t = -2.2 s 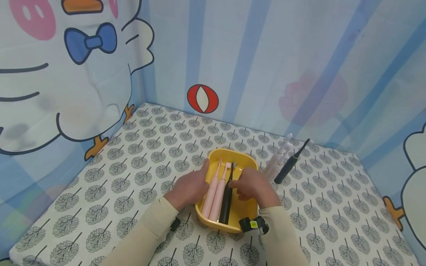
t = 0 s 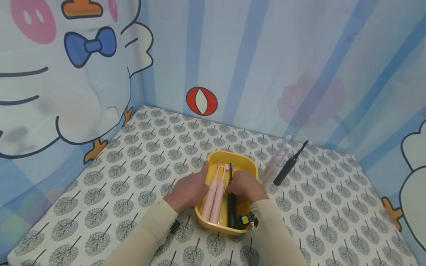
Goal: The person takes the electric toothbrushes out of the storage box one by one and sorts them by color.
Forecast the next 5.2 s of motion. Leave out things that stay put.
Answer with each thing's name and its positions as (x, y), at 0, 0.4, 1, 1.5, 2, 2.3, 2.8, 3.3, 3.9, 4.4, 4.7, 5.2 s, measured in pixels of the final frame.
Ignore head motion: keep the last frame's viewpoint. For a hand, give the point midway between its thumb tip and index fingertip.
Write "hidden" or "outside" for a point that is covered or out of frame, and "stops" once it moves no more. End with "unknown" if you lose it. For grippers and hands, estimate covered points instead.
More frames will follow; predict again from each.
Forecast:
black electric toothbrush: (232, 198) (232, 197) (234, 192) (237, 185) (241, 176) (245, 168) (255, 166) (272, 169) (289, 174) (296, 178) (296, 178) (292, 176)
right hand: (227, 188) (229, 186) (233, 181) (236, 175) (240, 165) (243, 161) (253, 161) (267, 164) (285, 167) (291, 171) (291, 171) (287, 169)

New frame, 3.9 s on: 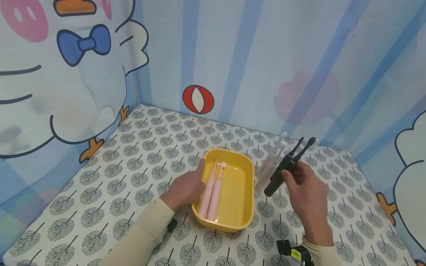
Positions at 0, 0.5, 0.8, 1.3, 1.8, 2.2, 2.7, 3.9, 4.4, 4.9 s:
right hand: (281, 164) (287, 168) (287, 168) (284, 166) (282, 166) (280, 168) (281, 168) (258, 163) (246, 160) (232, 164)

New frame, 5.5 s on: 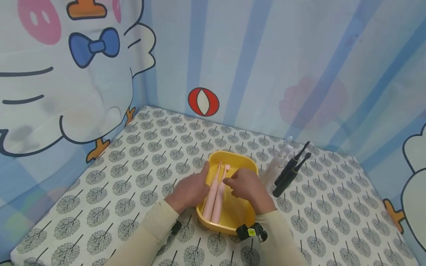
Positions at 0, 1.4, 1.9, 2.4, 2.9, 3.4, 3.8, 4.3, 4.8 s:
pink electric toothbrush: (220, 197) (219, 197) (224, 197) (227, 197) (228, 193) (229, 185) (234, 176) (244, 168) (255, 169)
right hand: (226, 182) (219, 186) (222, 186) (226, 187) (227, 182) (228, 176) (233, 166) (242, 162) (251, 164)

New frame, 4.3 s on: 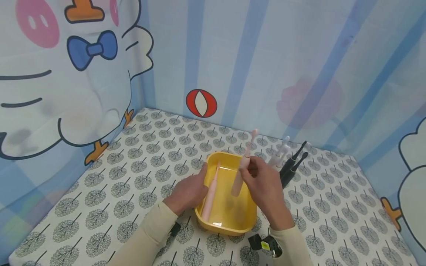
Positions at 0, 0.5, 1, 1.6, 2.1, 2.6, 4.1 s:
pink electric toothbrush: (242, 168) (253, 169) (276, 174) (304, 188) (307, 183) (305, 177) (302, 174)
right hand: (240, 163) (249, 164) (271, 168) (301, 178) (302, 174) (301, 170) (299, 169)

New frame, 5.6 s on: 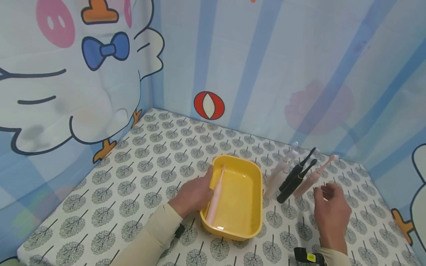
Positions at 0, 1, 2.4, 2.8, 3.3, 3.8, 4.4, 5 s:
right hand: (315, 181) (299, 175) (244, 162) (235, 171) (230, 180) (222, 185) (215, 187) (214, 189)

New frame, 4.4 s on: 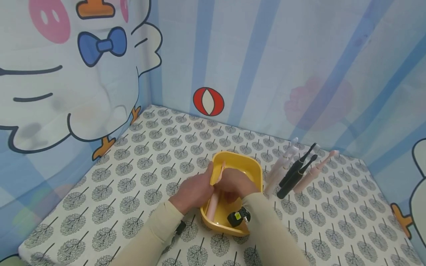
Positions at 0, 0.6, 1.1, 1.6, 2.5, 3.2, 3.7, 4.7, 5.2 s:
pink electric toothbrush: (215, 196) (219, 196) (224, 195) (229, 188) (249, 174) (273, 173) (302, 181) (319, 182) (316, 182)
right hand: (215, 183) (214, 185) (223, 188) (228, 181) (248, 168) (268, 168) (293, 176) (312, 178) (310, 180)

